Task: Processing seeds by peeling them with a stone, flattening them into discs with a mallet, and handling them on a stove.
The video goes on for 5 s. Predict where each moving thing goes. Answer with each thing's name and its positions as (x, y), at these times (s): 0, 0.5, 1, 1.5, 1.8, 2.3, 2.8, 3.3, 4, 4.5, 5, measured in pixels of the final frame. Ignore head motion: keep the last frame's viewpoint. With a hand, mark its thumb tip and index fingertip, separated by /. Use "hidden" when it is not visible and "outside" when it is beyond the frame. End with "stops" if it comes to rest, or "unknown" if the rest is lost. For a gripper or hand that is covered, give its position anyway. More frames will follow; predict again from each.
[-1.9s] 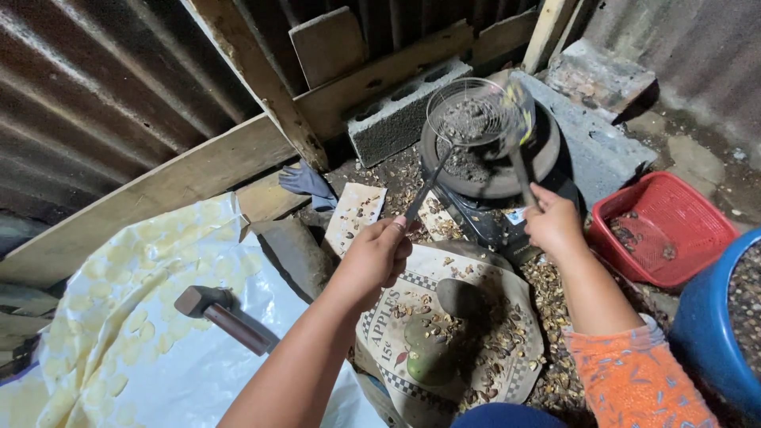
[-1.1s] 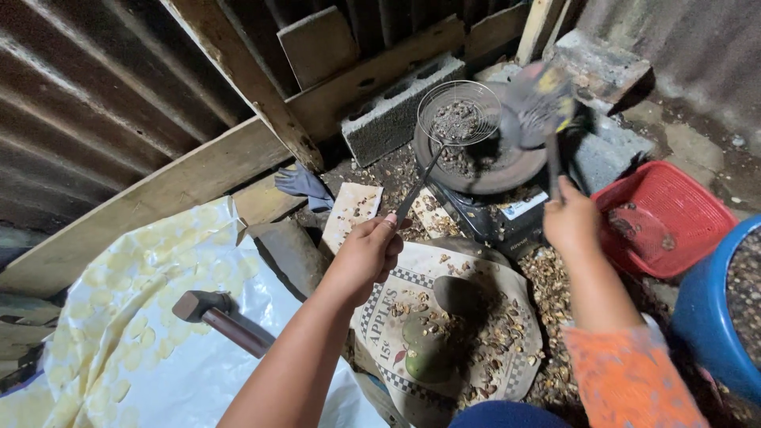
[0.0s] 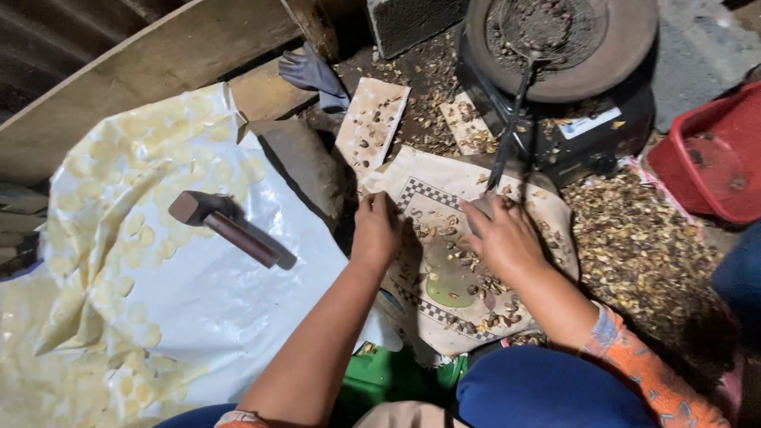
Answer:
wire skimmer with long metal handle: (531, 59) (531, 59) (531, 59) (531, 59) (531, 59) (488, 78) (522, 39) (535, 46) (570, 80) stops
rounded grey stone: (479, 215) (631, 260) (635, 294) (593, 292) (501, 292) (488, 289) (488, 289) (488, 289) (488, 289) (488, 289) (507, 291)
beige cloth with checkered border and apple print: (458, 256) (467, 251) (631, 266) (510, 278) (440, 262) (443, 277) (445, 246) (454, 247) stops
left hand: (402, 215)/(384, 192) (387, 212)/(366, 203) (575, 246)/(567, 214) (417, 260)/(409, 251) (350, 247)/(335, 246) (420, 259)/(420, 233) (412, 203)/(404, 187) (444, 241)/(442, 223) (432, 218)/(434, 204) (431, 199)/(437, 187) (463, 208)/(469, 210)
right hand: (466, 236)/(463, 200) (604, 272)/(634, 232) (606, 300)/(629, 268) (555, 300)/(583, 261) (483, 307)/(483, 268) (461, 152)/(486, 150) (576, 140)/(577, 113) (594, 148)/(589, 123) (498, 46)/(530, 32) (529, 41)/(534, 36) (504, 312)/(494, 271)

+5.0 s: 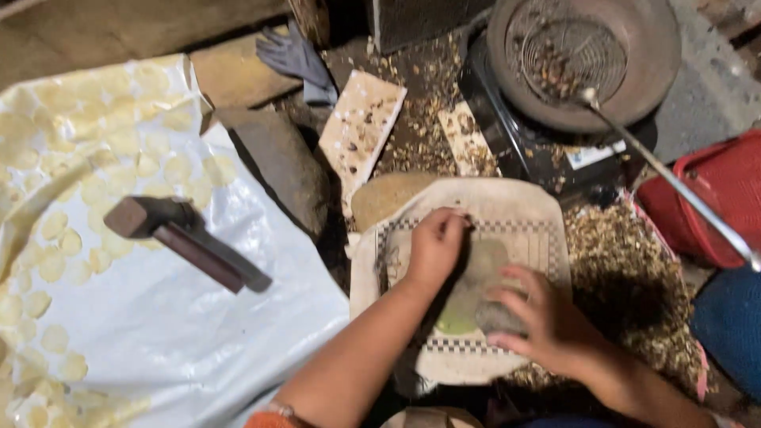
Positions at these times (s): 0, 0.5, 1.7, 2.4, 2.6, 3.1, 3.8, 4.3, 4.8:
rounded grey stone: (504, 311) (537, 265) (495, 240) (492, 240) (499, 229) (487, 231) (486, 243) (481, 238) (477, 226)
left hand: (460, 217)/(465, 219) (479, 258)/(476, 251) (452, 243)/(454, 227) (472, 248)/(466, 238) (461, 246)/(462, 233) (463, 255)/(456, 244) (454, 248)/(452, 238) (451, 247)/(448, 238) (443, 241)/(443, 231)
right hand: (493, 329)/(486, 287) (519, 278)/(535, 244) (487, 252)/(495, 223) (490, 255)/(497, 228) (492, 248)/(500, 219) (483, 239)/(485, 214) (485, 255)/(491, 225) (482, 254)/(489, 221) (481, 239)/(488, 208)

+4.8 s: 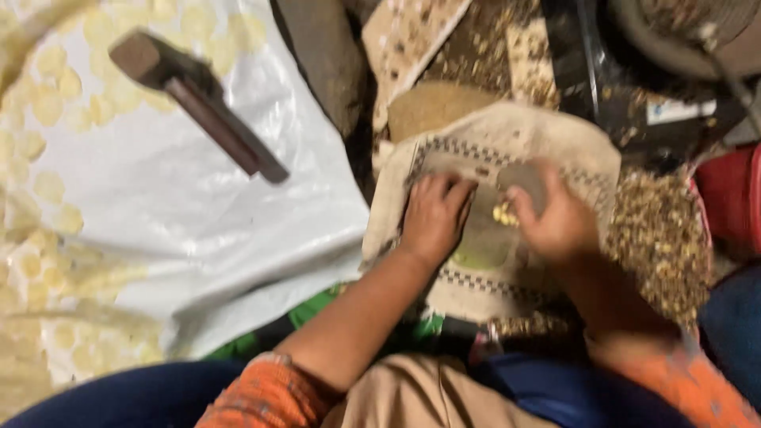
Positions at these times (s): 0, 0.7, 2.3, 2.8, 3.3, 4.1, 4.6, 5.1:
rounded grey stone: (521, 187) (516, 196) (490, 189) (512, 188) (512, 191) (515, 189) (491, 195) (502, 196)
left hand: (470, 194)/(472, 183) (463, 205)/(469, 189) (464, 202)/(462, 182) (472, 203)/(466, 192) (464, 202)/(467, 187) (465, 199)/(466, 188) (467, 194)/(469, 177) (459, 205)/(461, 173)
right hand: (513, 200)/(530, 166) (508, 208)/(525, 178) (487, 208)/(494, 169) (502, 206)/(519, 173) (501, 204)/(518, 167) (501, 197)/(519, 176) (487, 213)/(495, 175) (495, 215)/(500, 178)

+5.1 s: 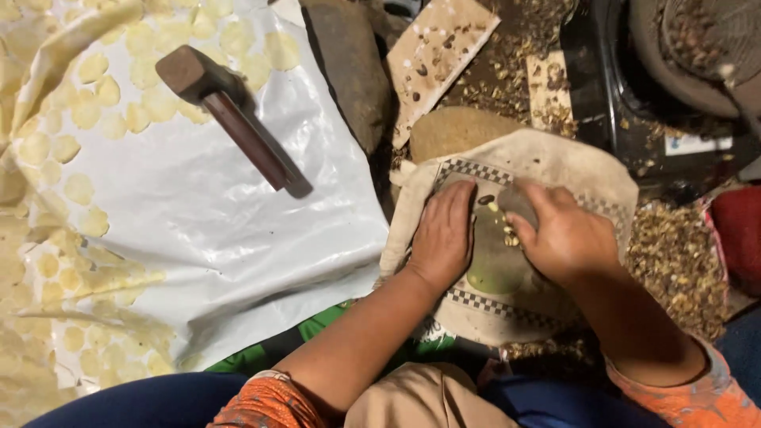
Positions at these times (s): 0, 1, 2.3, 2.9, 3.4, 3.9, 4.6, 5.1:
rounded grey stone: (517, 204) (580, 191) (628, 195) stops
handful of seeds: hidden (536, 244) (536, 244) (536, 244) (536, 244) (536, 244) (527, 244) (569, 232)
left hand: (472, 213)/(473, 180) (495, 285)/(503, 267) (490, 225)/(490, 224) (497, 225)/(503, 214) (495, 236)/(494, 222) (505, 251)/(505, 240) (480, 210)/(484, 195) (487, 205)/(494, 207)
right hand: (509, 223)/(515, 185) (565, 221)/(564, 180) (544, 252)/(541, 241) (526, 243)/(526, 240) (574, 245)/(573, 230) (604, 238)/(597, 234) (519, 260)/(522, 242) (553, 240)/(552, 231)

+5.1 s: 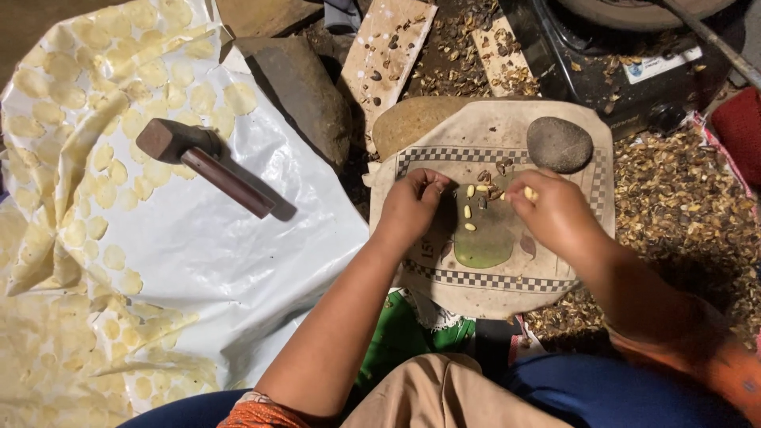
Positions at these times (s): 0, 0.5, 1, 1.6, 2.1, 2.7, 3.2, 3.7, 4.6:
brown square-headed mallet: (196, 159) (196, 159) (196, 159) (196, 159) (196, 159) (196, 159) (196, 159) (183, 216) (133, 255)
handful of seeds: (511, 196) (441, 221) (420, 197) (430, 207) (446, 220) (390, 190) (235, 163) hidden hidden
left hand: (440, 188)/(448, 190) (436, 193)/(459, 195) (410, 180)/(424, 178) (424, 182)/(442, 181) (449, 198)/(466, 202) (393, 168)/(408, 148) (259, 127)/(287, 119) (214, 211)/(213, 204) (203, 208)/(198, 205)
right hand: (514, 211)/(514, 202) (481, 194)/(480, 189) (476, 206)/(476, 196) (490, 239)/(492, 229) (494, 226)/(486, 216) (476, 205)/(472, 186) (454, 88)/(451, 78) (252, 183)/(276, 155) (227, 212)/(248, 195)

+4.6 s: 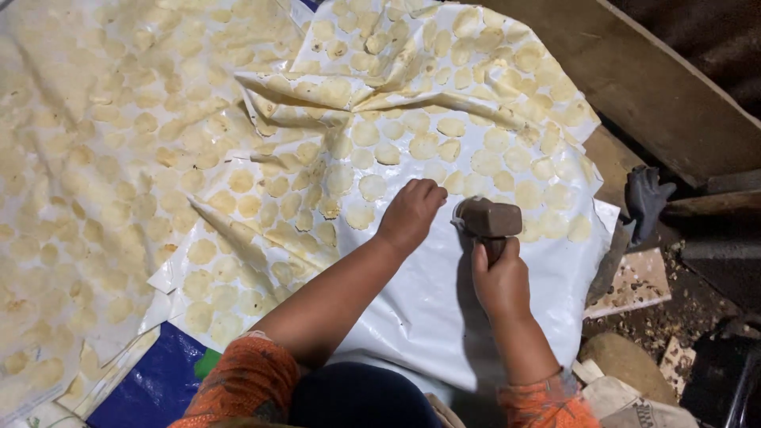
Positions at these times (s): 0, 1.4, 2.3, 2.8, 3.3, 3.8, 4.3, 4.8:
brown square-headed mallet: (490, 235) (533, 235) (500, 233) (514, 223) (503, 228) (461, 239) (462, 220) (501, 306)
left hand: (445, 206)/(445, 199) (400, 169)/(408, 153) (418, 195)/(417, 187) (429, 207)/(430, 198) (421, 193)/(427, 187) (410, 203)/(410, 183) (411, 193)/(410, 179) (401, 189)/(402, 186)
right hand: (478, 245)/(498, 253) (513, 238)/(530, 248) (489, 237)/(510, 245) (497, 235)/(496, 245) (502, 235)/(511, 246) (455, 249)/(478, 255) (458, 229)/(475, 235) (487, 322)/(507, 313)

